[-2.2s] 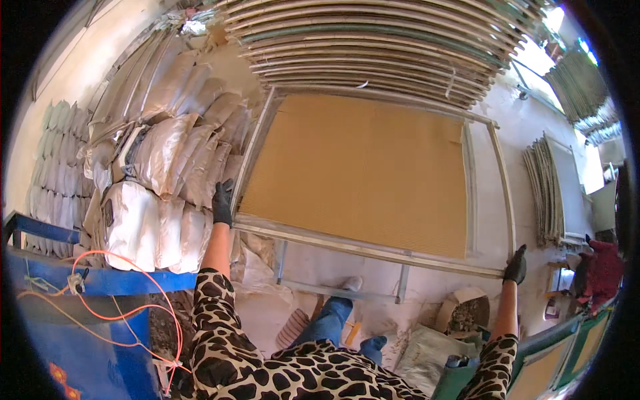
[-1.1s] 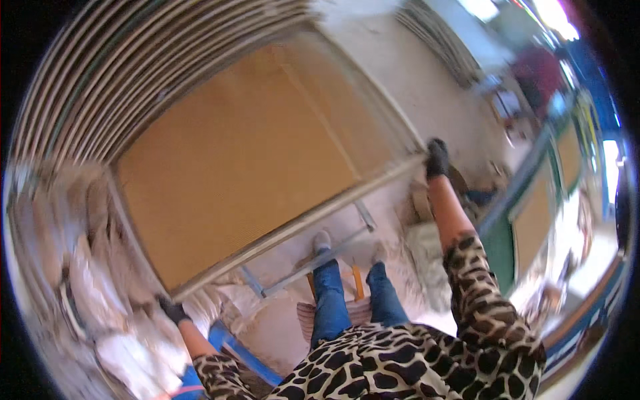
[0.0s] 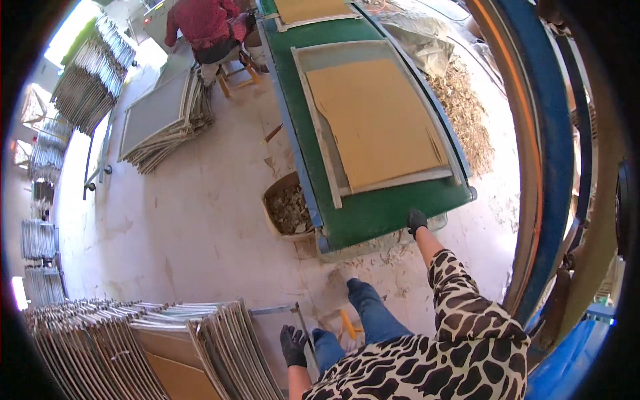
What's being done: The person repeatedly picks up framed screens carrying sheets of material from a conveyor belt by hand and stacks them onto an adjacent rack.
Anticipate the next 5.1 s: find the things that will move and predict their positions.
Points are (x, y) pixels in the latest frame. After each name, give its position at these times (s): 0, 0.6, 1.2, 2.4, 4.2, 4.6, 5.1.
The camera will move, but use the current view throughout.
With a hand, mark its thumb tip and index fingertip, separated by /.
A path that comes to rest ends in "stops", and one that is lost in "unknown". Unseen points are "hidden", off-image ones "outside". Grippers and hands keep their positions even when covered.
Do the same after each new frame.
framed mesh screen with tan sheet: (372, 118) (381, 139) (303, 194) (205, 308) outside (184, 392) (173, 383)
left hand: (287, 333)/(286, 326) (322, 308)/(320, 303) (293, 299)/(306, 290) outside outside outside outside
right hand: (408, 213)/(408, 213) (420, 203)/(409, 200) (272, 257)/(262, 270) (268, 125)/(271, 119) (189, 304)/(192, 298) (180, 304)/(187, 301) (194, 311)/(188, 304)

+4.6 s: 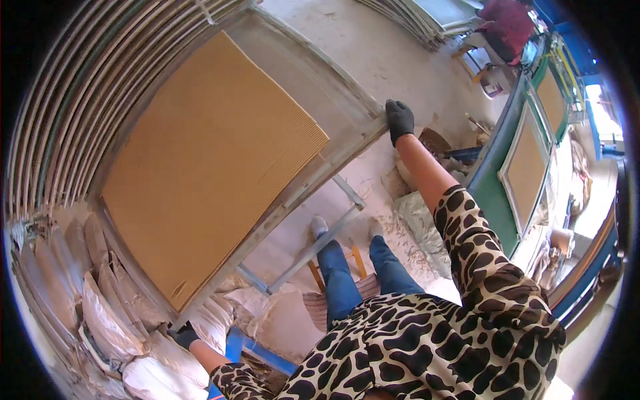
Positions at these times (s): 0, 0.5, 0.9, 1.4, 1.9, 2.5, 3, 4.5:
framed mesh screen with tan sheet: (235, 160) (251, 132) (251, 132) (251, 132) (251, 132) (251, 132) (251, 132) hidden
framed mesh screen with tan sheet: (526, 168) (526, 168) (526, 168) (526, 168) (513, 200) (473, 164) (466, 152) (196, 159)
left hand: (165, 328)/(165, 322) (213, 325)/(203, 321) (352, 261)/(346, 255) (423, 233)/(419, 230) (446, 244)/(442, 242) (413, 179)/(409, 184) (399, 152)/(389, 140) (133, 292)/(133, 282)
right hand: (389, 102)/(386, 108) (402, 127)/(400, 115) (467, 234)/(465, 232) (476, 250)/(469, 249) (475, 246)/(473, 239) (496, 187)/(491, 180) (499, 224)/(499, 222) (384, 69)/(380, 72)

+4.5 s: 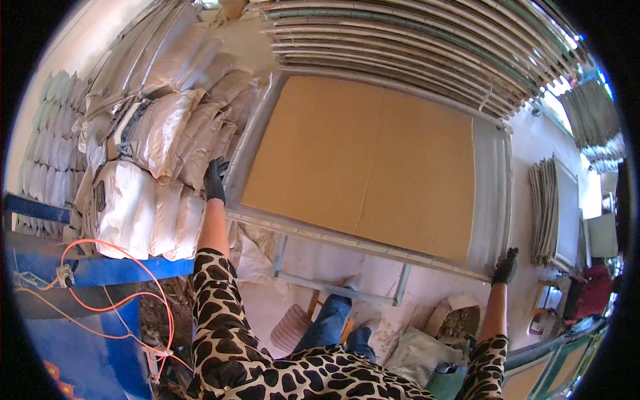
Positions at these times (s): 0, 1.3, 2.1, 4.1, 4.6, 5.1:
framed mesh screen with tan sheet: (370, 165) (427, 194) (472, 195) (472, 195) (472, 195) hidden
framed mesh screen with tan sheet: (525, 382) (525, 382) (525, 382) (504, 335) (497, 270) (399, 164)
left hand: (213, 162)/(220, 158) (195, 183)/(201, 185) (355, 280)/(354, 283) (486, 275)/(484, 266) (362, 218)/(372, 211) (214, 159)/(226, 153)
right hand: (513, 248)/(507, 247) (502, 258)/(497, 256) (422, 379)/(421, 377) outside (531, 354)/(531, 350) (527, 241)/(518, 239)

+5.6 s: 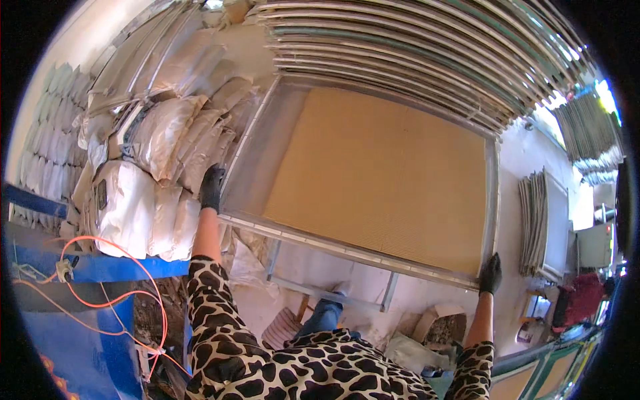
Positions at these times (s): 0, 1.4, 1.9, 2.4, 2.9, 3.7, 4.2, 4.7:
framed mesh screen with tan sheet: (368, 175) (459, 221) (459, 221) (459, 221) (459, 221) (459, 221) (459, 221) hidden
framed mesh screen with tan sheet: (512, 385) (512, 385) (512, 385) outside (474, 399) (481, 366) (494, 329) (426, 208)
left hand: (209, 172)/(213, 167) (383, 326)/(378, 321) (412, 354)/(405, 350) (403, 363)/(397, 362) outside/(407, 399) (472, 304)/(470, 295) (428, 280)/(429, 266) (251, 196)/(261, 192)
right hand: (494, 259)/(494, 255) outside outside outside (434, 369)/(434, 359) outside outside (528, 288)/(526, 283)

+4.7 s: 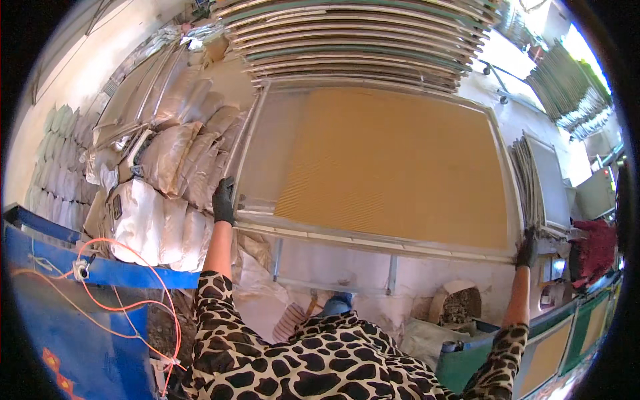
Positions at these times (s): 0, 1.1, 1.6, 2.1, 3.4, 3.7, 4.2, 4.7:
framed mesh screen with tan sheet: (380, 165) (351, 153) (378, 167) (417, 155) stops
framed mesh screen with tan sheet: (545, 360) (545, 360) (545, 360) (545, 360) (474, 374) (489, 360) (464, 317) (484, 314)
left hand: (221, 185)/(230, 183) (200, 198)/(200, 193) (201, 189)/(196, 186) (316, 253)/(313, 246) (419, 345)/(415, 344) (423, 380)/(419, 381) (436, 270)/(426, 273) (458, 249)/(458, 251)
right hand: (525, 228)/(524, 225) (487, 230)/(488, 228) (485, 228)/(484, 227) (428, 372)/(424, 373) (416, 386)/(415, 381) (453, 350)/(453, 340) (473, 372)/(475, 369) outside

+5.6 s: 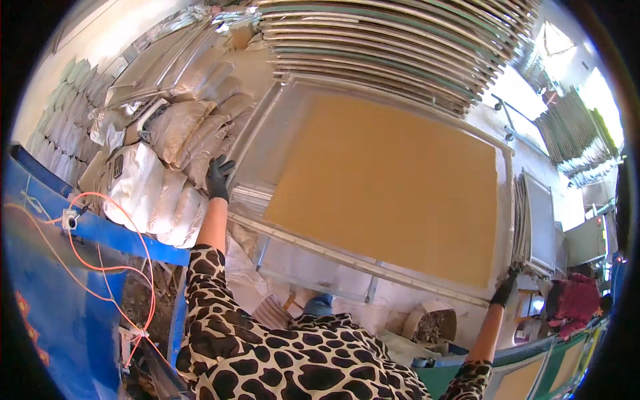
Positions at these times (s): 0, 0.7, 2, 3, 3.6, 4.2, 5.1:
framed mesh screen with tan sheet: (370, 185) (330, 145) (532, 301) stops
framed mesh screen with tan sheet: (518, 381) (518, 381) (518, 381) (447, 394) (451, 388) (448, 321) (485, 280)
left hand: (215, 159)/(227, 156) (205, 136)/(214, 135) (321, 217)/(324, 221) (527, 393)/(527, 393) (372, 358)/(369, 356) (415, 258)/(407, 265) (393, 185)/(396, 182)
right hand: (518, 272)/(510, 270) (489, 218)/(482, 218) (466, 257)/(467, 257) (386, 396)/(384, 387) (407, 355)/(407, 343) (441, 376)/(443, 375) (507, 395)/(514, 395)

